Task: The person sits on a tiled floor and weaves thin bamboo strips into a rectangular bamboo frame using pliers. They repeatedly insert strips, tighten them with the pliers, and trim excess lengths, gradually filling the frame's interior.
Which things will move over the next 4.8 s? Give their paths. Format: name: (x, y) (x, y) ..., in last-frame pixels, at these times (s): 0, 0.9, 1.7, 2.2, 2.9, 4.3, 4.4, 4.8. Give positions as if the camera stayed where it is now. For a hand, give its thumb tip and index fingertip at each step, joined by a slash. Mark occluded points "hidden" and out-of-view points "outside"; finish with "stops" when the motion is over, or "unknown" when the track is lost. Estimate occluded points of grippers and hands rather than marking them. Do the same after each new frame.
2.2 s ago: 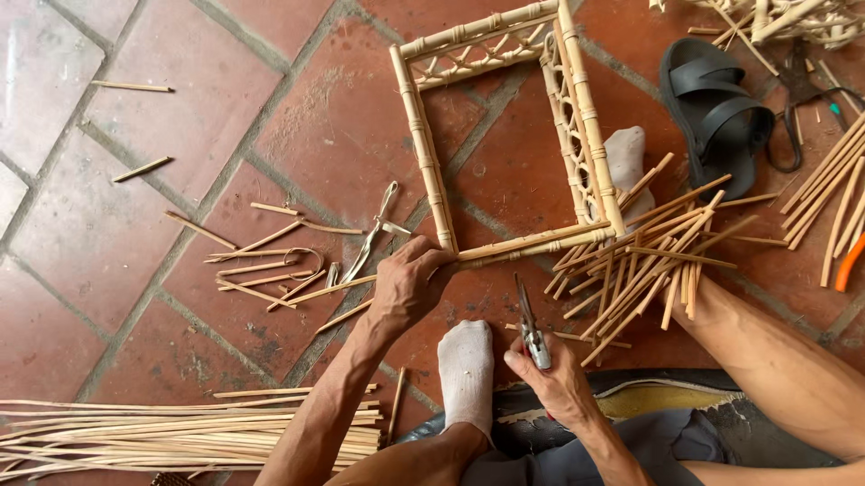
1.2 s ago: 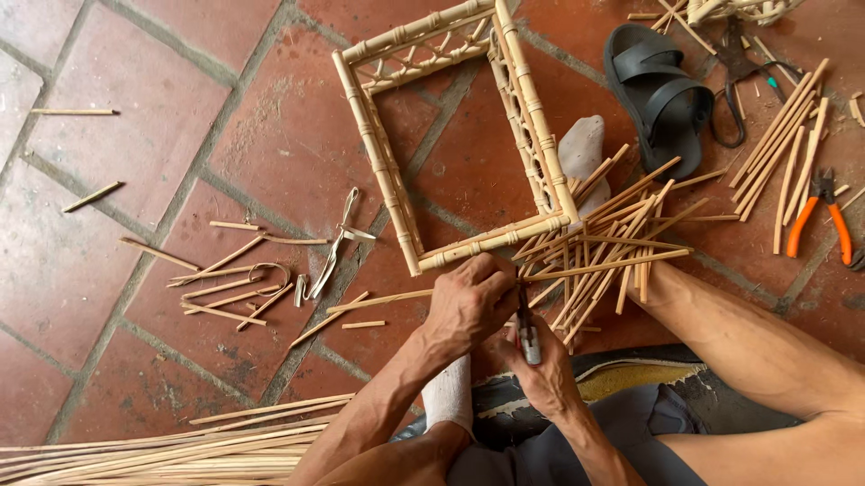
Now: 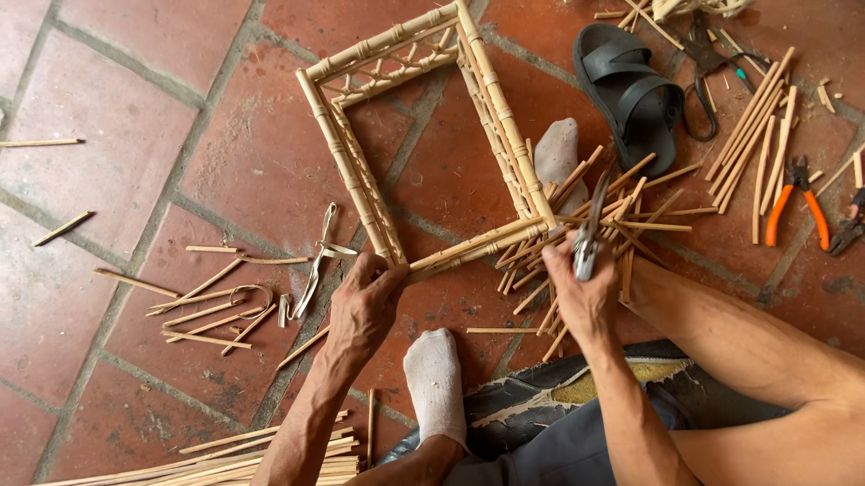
red-handled pruning shears: (585, 251) (572, 204) (521, 348) (542, 352) (502, 347) (494, 351) (480, 343) (531, 303)
short bunch of thin bamboo strips: (466, 248) (461, 251) (589, 273) hidden hidden hidden hidden hidden
bunch of long thin bamboo strips: hidden hidden hidden hidden hidden outside (125, 457) (255, 371)
left hand: (406, 279)/(406, 268) (395, 285)/(390, 279) (514, 299)/(514, 294) (287, 309)/(280, 301) (256, 439)/(258, 422) (226, 434)/(229, 423) (239, 403)/(248, 385) (365, 321)/(371, 316)
right hand: (551, 246)/(565, 241) (538, 219)/(555, 216) (500, 356)/(509, 349) (518, 360)/(517, 350) (486, 363)/(499, 356) (473, 366)/(486, 357) (457, 351)/(469, 332) (494, 303)/(502, 278)

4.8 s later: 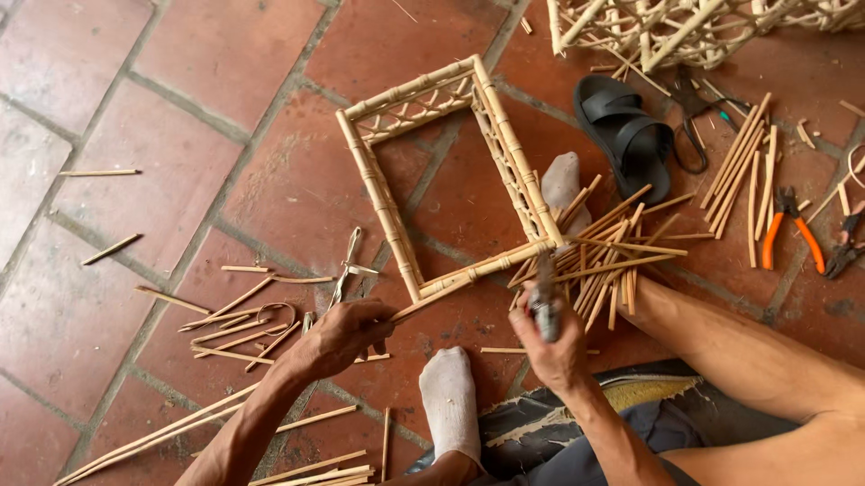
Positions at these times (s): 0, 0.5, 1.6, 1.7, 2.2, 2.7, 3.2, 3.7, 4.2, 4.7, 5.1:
red-handled pruning shears: (545, 311) (589, 256) (579, 214) (579, 211) (577, 216) (562, 311) (505, 347) (571, 305) (580, 267) (559, 221) (578, 217)
bunch of long thin bamboo strips: (291, 370) (354, 330) (317, 317) (299, 322) (282, 332) (300, 327) (383, 326) (341, 331) (345, 338) (340, 311) (334, 318)
left hand: (391, 326)/(396, 323) (406, 324)/(413, 305) (408, 292)/(414, 276) (406, 292)/(406, 278) (410, 294)/(403, 289) (411, 288)/(402, 290) (485, 307)/(479, 293) (524, 316)/(517, 309) (441, 316)/(453, 302) (388, 301)/(395, 285) (391, 300)/(399, 285)
right hand: (510, 311)/(517, 289) (551, 259)/(555, 255) (550, 231)/(566, 222) (550, 232)/(559, 223) (547, 234)/(560, 224) (539, 316)/(544, 311) (488, 355)/(504, 311) (543, 319)/(538, 311) (549, 278)/(551, 275) (538, 238)/(564, 232) (551, 234)/(565, 227)

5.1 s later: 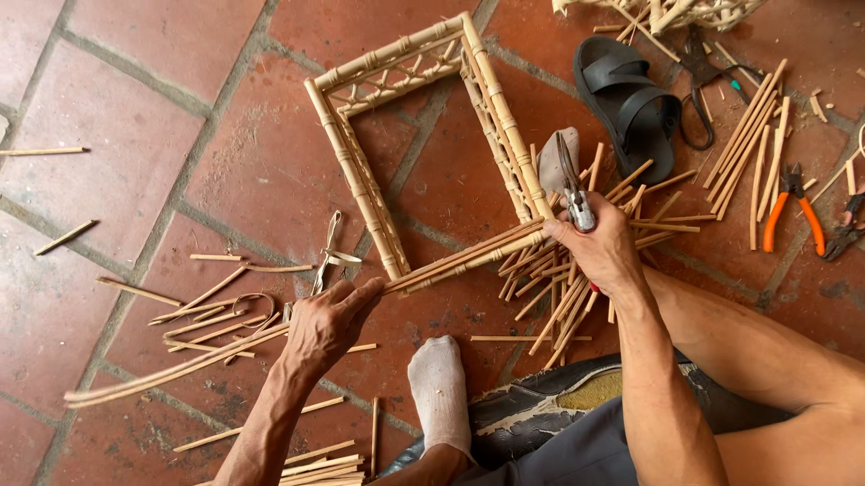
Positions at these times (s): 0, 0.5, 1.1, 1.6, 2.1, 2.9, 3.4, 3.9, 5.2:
red-handled pruning shears: (577, 205) (565, 203) (564, 199) (509, 342) (527, 336) (609, 248) (571, 199) (566, 199) (536, 335)
bunch of long thin bamboo strips: (311, 321) (313, 313) (308, 311) (369, 312) (411, 309) (375, 301) (369, 294) (372, 288) (498, 294)
left hand: (374, 298)/(382, 281) (376, 291)/(383, 277) (396, 287)/(385, 278) (438, 295)/(423, 285) (509, 297)/(499, 284) (400, 302)/(412, 289) (393, 286)/(402, 271) (397, 286)/(388, 282) (526, 297)/(516, 282)
right hand: (547, 224)/(562, 216) (541, 222)/(553, 215) (538, 216)/(555, 209) (486, 355)/(496, 320) (506, 345)/(513, 340) (568, 257)/(570, 247) (540, 221)/(556, 200) (534, 225)/(543, 202) (516, 351)/(528, 310)

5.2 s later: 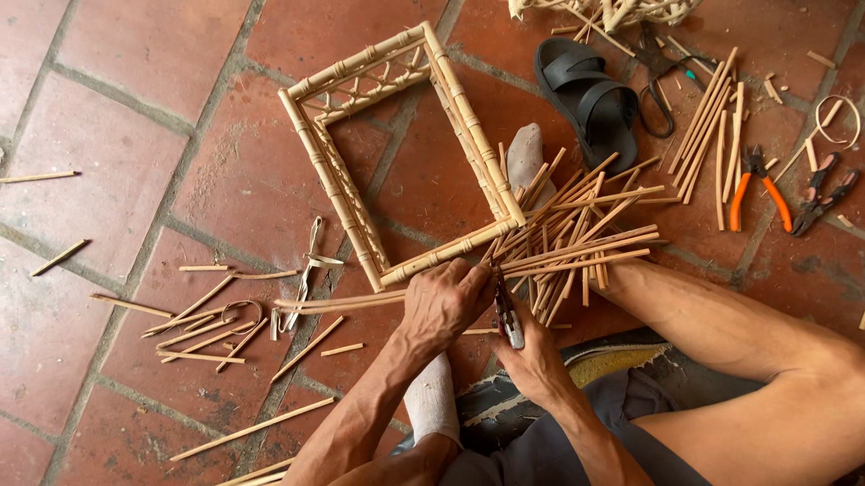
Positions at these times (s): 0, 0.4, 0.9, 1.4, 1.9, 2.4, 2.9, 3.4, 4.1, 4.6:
red-handled pruning shears: (508, 321) (545, 294) (516, 259) (532, 190) (525, 183) (526, 187) (526, 189) (552, 274) (496, 334) (523, 327)
bunch of long thin bamboo strips: (466, 282) (402, 303) (381, 307) (407, 263) (410, 259) (403, 263) (403, 263) (415, 257) (541, 269) hidden
left hand: (493, 283)/(483, 269) (494, 290)/(491, 277) (433, 299)/(442, 284) (372, 277)/(381, 265) (372, 277)/(374, 260) (371, 281)/(364, 276) (372, 281)/(367, 277) (366, 286)/(365, 283) (480, 292)/(477, 288) (371, 285)/(367, 287)
right hand: (490, 337)/(500, 298) (514, 296)/(511, 303) (487, 272)/(491, 270) (509, 211)/(526, 202) (497, 210)/(513, 194) (496, 210)/(514, 190) (501, 212)/(519, 196) (520, 281)/(521, 278) (480, 342)/(487, 316) (496, 335)/(500, 331)

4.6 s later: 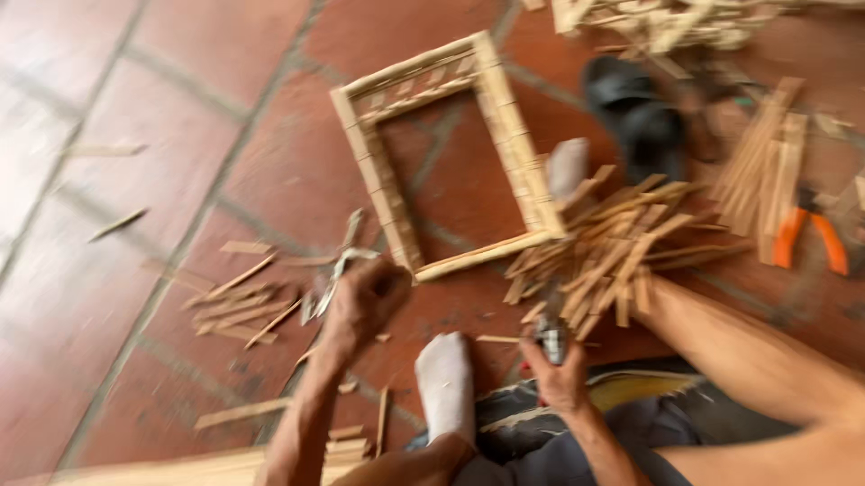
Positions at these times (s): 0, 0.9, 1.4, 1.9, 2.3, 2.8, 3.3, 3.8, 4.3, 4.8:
red-handled pruning shears: (551, 335) (496, 348) (486, 345) (513, 304) (558, 245) (566, 198) (564, 199) (567, 205) (525, 326) (580, 301)
pair of long thin bamboo strips: hidden outside (136, 444) (233, 381) (293, 338) (301, 300) (279, 308) (271, 309) (372, 305) (323, 314)
left hand: (409, 277)/(405, 279) (259, 448)/(265, 445) (225, 407)/(231, 394) (358, 320)/(365, 323) (407, 298)/(420, 288) (392, 276)/(398, 261) (407, 276)/(401, 268) (407, 276)/(399, 273) (519, 283)/(513, 279) (534, 311)/(534, 306)
right hand: (524, 339)/(528, 337) (477, 361)/(485, 346) (463, 357)/(467, 332) (482, 309)/(489, 286) (525, 253)/(527, 254) (536, 211)/(556, 201) (537, 219)/(552, 206) (547, 214)/(559, 207) (514, 336)/(524, 293) (551, 315)/(545, 306)

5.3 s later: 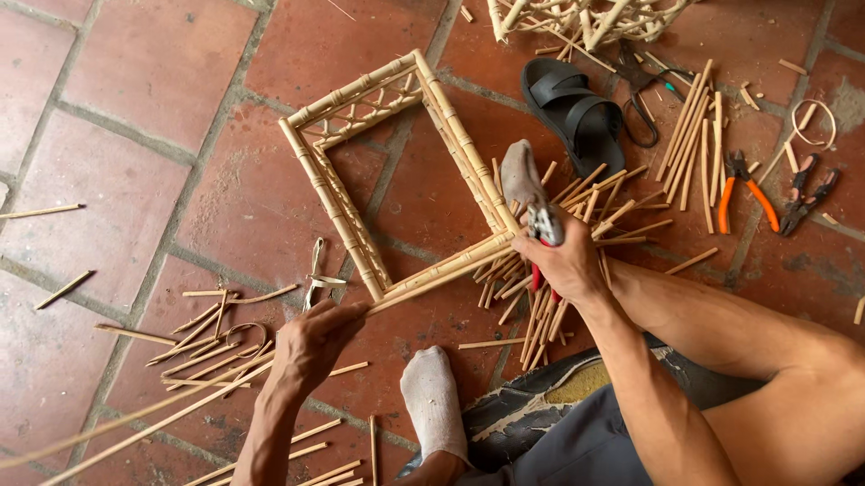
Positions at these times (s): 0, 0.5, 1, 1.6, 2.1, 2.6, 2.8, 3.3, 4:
red-handled pruning shears: (542, 224) (517, 194) (518, 199) (493, 331) (546, 310) (510, 258) (534, 219) (521, 202) (520, 202)
pair of long thin bamboo strips: (277, 359) (274, 344) (265, 351) (339, 330) (293, 351) (305, 366) (320, 326) stops
left hand: (362, 321)/(369, 303) (359, 303)/(361, 292) (374, 302)/(364, 298) (461, 285)/(446, 285) (499, 307)/(491, 295) (430, 303)/(441, 292) (370, 311)/(371, 299) (364, 303)/(364, 294) (377, 302)/(365, 299)
right hand: (517, 240)/(529, 237) (496, 226)/(502, 206) (501, 228)/(511, 213) (478, 341)/(482, 307) (518, 311)/(519, 311) (490, 270)/(495, 267) (509, 232)/(517, 228) (500, 222)/(511, 205) (499, 223)/(510, 206)

